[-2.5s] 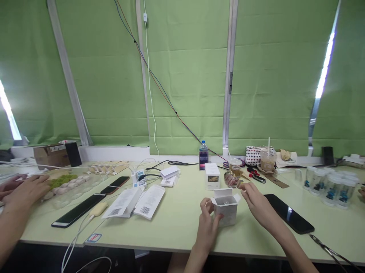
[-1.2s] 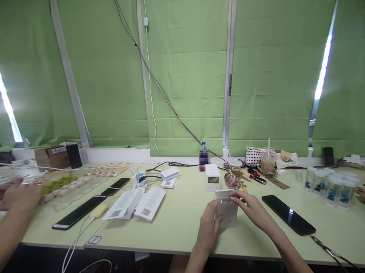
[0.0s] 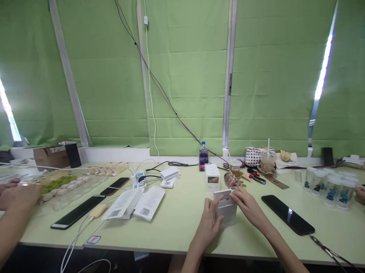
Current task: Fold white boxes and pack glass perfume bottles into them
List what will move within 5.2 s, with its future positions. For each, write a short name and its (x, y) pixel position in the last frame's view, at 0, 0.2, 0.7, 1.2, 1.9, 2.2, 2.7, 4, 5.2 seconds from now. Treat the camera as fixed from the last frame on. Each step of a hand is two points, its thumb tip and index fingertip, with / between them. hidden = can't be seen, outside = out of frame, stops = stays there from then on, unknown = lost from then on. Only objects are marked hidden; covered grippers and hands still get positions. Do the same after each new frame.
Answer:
left hand: (223, 215)/(222, 199) (221, 217)/(221, 200) (219, 215)/(219, 200) (218, 215)/(221, 202) (218, 215)/(221, 203) (219, 216)/(219, 201) (218, 215)/(218, 200) (218, 210)/(221, 196) (220, 220)/(216, 192)
right hand: (231, 193)/(235, 204) (231, 193)/(234, 204) (231, 197)/(229, 195) (234, 198)/(231, 199) (231, 202)/(225, 200) (230, 200)/(224, 201) (229, 202)/(223, 204) (235, 202)/(226, 200) (234, 216)/(228, 204)

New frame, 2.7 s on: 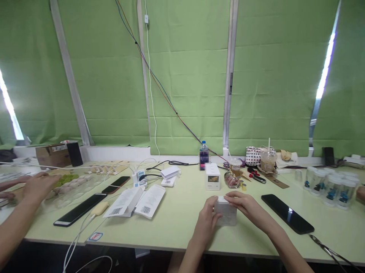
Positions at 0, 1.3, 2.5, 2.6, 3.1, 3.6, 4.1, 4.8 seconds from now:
white box with green flower picture: (226, 212) (231, 208) (228, 205) (225, 200) (215, 184) (213, 183) stops
white box with pink flower picture: (151, 202) (151, 202) (151, 202) (151, 202) (151, 202) (151, 202) (151, 202) (156, 196)
left hand: (218, 214)/(219, 198) (218, 208)/(221, 195) (220, 218)/(216, 191) (219, 216)/(214, 190) (213, 191)/(204, 180) (212, 184)/(210, 181) (211, 202)/(207, 189) (157, 205)/(152, 190)
right hand: (229, 201)/(223, 203) (235, 201)/(226, 199) (234, 215)/(228, 203) (231, 210)/(227, 198) (220, 193)/(219, 189) (215, 191)/(216, 189) (220, 193)/(220, 197) (229, 222)/(223, 216)

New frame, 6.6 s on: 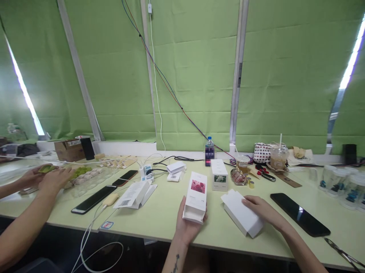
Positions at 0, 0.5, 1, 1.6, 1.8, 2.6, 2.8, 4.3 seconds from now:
white box with pink flower picture: (196, 197) (199, 206) (199, 206) (199, 206) (199, 206) (202, 211) (209, 208) (216, 205)
white cardboard insert: (242, 213) (239, 211) (231, 194) (233, 203) (242, 213) (243, 230) stops
left hand: (187, 196)/(198, 195) (189, 201)/(187, 197) (229, 205)/(218, 185) (226, 213)/(222, 194) (215, 203)/(211, 192) (196, 215)/(204, 203) (200, 222)/(208, 201) (208, 211)/(213, 204)
right hand: (242, 199)/(242, 206) (240, 195)/(236, 196) (240, 195)/(237, 178) (241, 195)/(232, 185) (238, 194)/(235, 187) (216, 216)/(209, 201) (223, 203)/(215, 192) (226, 202)/(218, 199)

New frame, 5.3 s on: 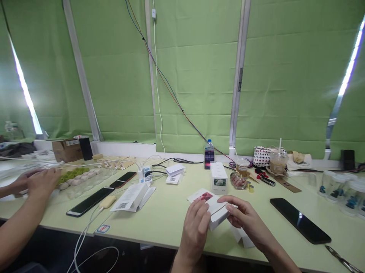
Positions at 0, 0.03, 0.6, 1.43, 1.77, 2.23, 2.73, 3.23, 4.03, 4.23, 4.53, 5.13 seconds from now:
white box with pink flower picture: (212, 209) (212, 209) (214, 208) (214, 208) (214, 210) (215, 210) (214, 209) (220, 189) (215, 198) (216, 199) (219, 213) (217, 209)
left hand: (206, 217)/(212, 216) (206, 217)/(212, 216) (208, 219)/(214, 219) (209, 220)/(218, 222) unknown
right hand: (226, 204)/(219, 203) (226, 204)/(219, 203) (228, 203)/(221, 207) (230, 207)/(221, 212) (230, 204)/(223, 202) (229, 203)/(223, 207) (226, 208)/(223, 208) (229, 208)/(225, 203) (224, 202)/(220, 191) (226, 201)/(221, 194) (227, 206)/(218, 203) (227, 197)/(224, 191)

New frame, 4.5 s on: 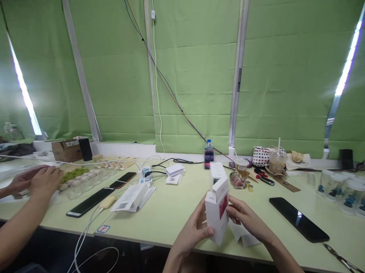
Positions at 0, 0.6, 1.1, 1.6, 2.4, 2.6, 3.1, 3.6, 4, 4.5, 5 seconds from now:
white box with pink flower picture: hidden (217, 209) (217, 209) (215, 208) (210, 207) (210, 207) (212, 207) (211, 205) stops
white cardboard insert: (244, 233) (244, 233) (244, 233) (244, 233) (244, 233) (244, 233) (244, 233) (244, 233) (245, 225) (245, 216) (255, 201)
left hand: (214, 230)/(210, 195) (218, 230)/(210, 195) (215, 228)/(202, 195) (214, 228)/(202, 200) (220, 215)/(200, 199) (219, 216)/(200, 199) (206, 218)/(200, 194) (204, 215)/(200, 191) (205, 215)/(185, 189) (214, 222)/(209, 207) (245, 214)/(226, 188)
right hand: (225, 205)/(217, 203) (226, 197)/(223, 190) (225, 198)/(219, 193) (221, 204)/(219, 192) (219, 206)/(217, 194) (219, 204)/(218, 195) (221, 204)/(218, 193) (217, 211)/(215, 196) (234, 213)/(235, 193) (241, 210)/(238, 192) (256, 190)/(241, 189)

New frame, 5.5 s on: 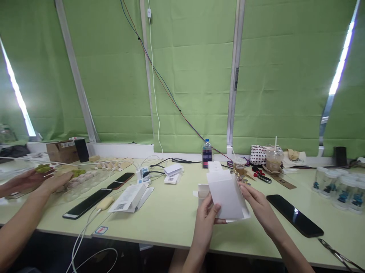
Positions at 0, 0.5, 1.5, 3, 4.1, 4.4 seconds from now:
white box with pink flower picture: (203, 196) (203, 196) (207, 207) (210, 207) (214, 206) (216, 204)
white cardboard insert: (228, 197) (227, 200) (208, 183) (209, 196) (213, 196) (215, 195)
left hand: (221, 201)/(218, 189) (215, 202)/(217, 189) (206, 209)/(191, 183) (205, 213)/(209, 197) (207, 198)/(209, 204) (207, 198)/(209, 205)
right hand: (241, 187)/(232, 181) (239, 194)/(233, 179) (222, 179)/(222, 183) (220, 197)/(218, 196) (219, 198)/(217, 206) (220, 195)/(218, 205)

